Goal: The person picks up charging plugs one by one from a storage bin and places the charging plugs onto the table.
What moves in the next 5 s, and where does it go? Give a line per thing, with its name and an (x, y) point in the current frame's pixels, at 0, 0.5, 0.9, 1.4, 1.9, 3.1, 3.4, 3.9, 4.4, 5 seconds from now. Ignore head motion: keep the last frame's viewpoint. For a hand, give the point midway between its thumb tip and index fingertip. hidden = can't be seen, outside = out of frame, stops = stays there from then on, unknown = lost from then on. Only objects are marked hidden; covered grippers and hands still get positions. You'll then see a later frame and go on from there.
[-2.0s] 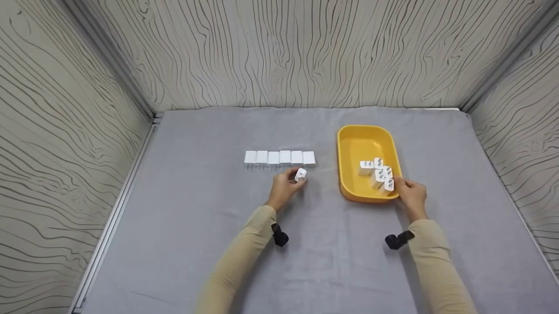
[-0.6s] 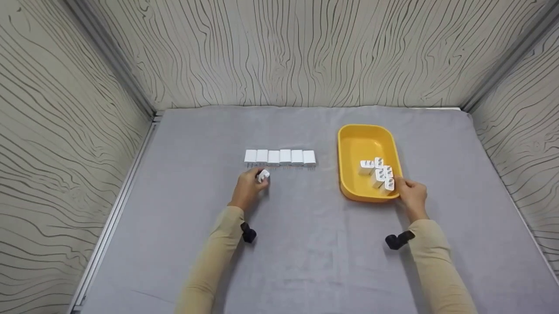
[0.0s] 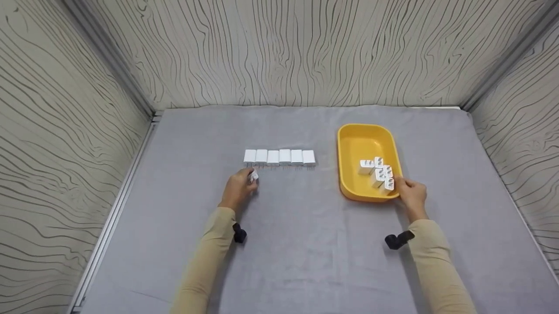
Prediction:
left hand: (260, 183) (258, 184) (259, 185) (257, 186) (258, 187) (280, 193) (290, 194) (311, 195) (333, 198) (343, 198)

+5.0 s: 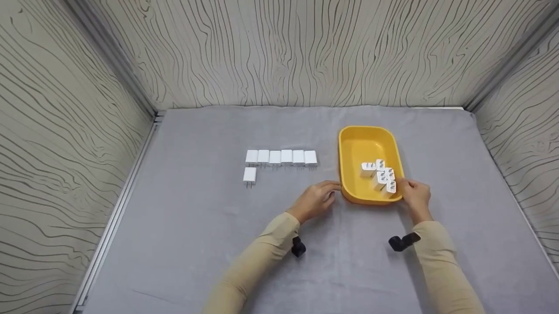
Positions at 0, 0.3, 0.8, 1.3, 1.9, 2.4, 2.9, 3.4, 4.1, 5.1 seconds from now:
white charging plug: (369, 168) (369, 168) (369, 168) (369, 168) (368, 172) (369, 173) (369, 173) (369, 174) (370, 174) (366, 180)
left hand: (345, 199) (351, 196) (356, 192) (371, 185) (371, 179) (374, 181) (374, 182) (372, 185) stops

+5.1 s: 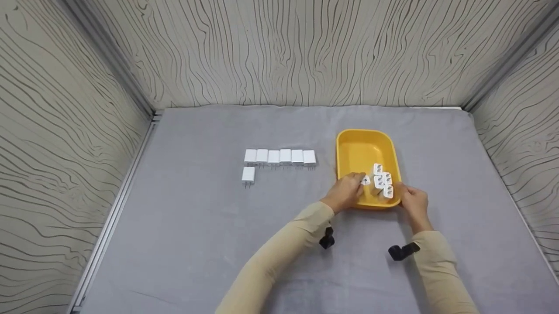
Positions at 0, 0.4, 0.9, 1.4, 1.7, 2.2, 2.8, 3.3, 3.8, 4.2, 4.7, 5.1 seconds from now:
white charging plug: (365, 180) (360, 180) (349, 178) (337, 174) (328, 175) (309, 175) (286, 176) (275, 175) (266, 174) stops
left hand: (369, 186) (364, 188) (355, 185) (344, 180) (335, 184) (316, 182) (292, 185) (280, 185) (273, 185) stops

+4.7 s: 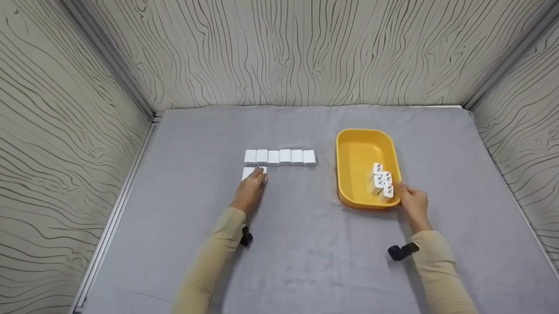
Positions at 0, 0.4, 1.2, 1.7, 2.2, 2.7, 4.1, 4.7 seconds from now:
left hand: (271, 185) (271, 185) (288, 191) (307, 198) (327, 200) (345, 201) (380, 204) (388, 197)

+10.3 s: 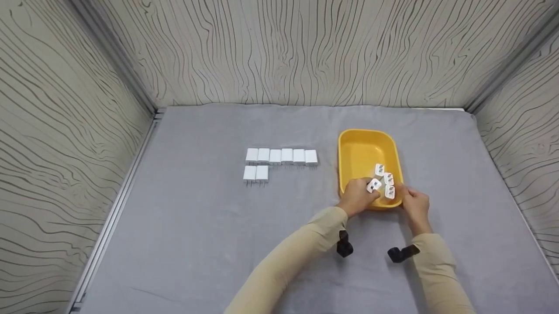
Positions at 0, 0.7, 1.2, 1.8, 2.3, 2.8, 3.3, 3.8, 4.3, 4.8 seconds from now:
white charging plug: (373, 185) (361, 178) (352, 175) (339, 169) (325, 172) (315, 175) (303, 176) (294, 177) (285, 176) (281, 175)
left hand: (382, 197) (370, 189) (361, 183) (348, 178) (336, 180) (326, 182) (311, 185) (302, 186) (290, 185) (286, 184)

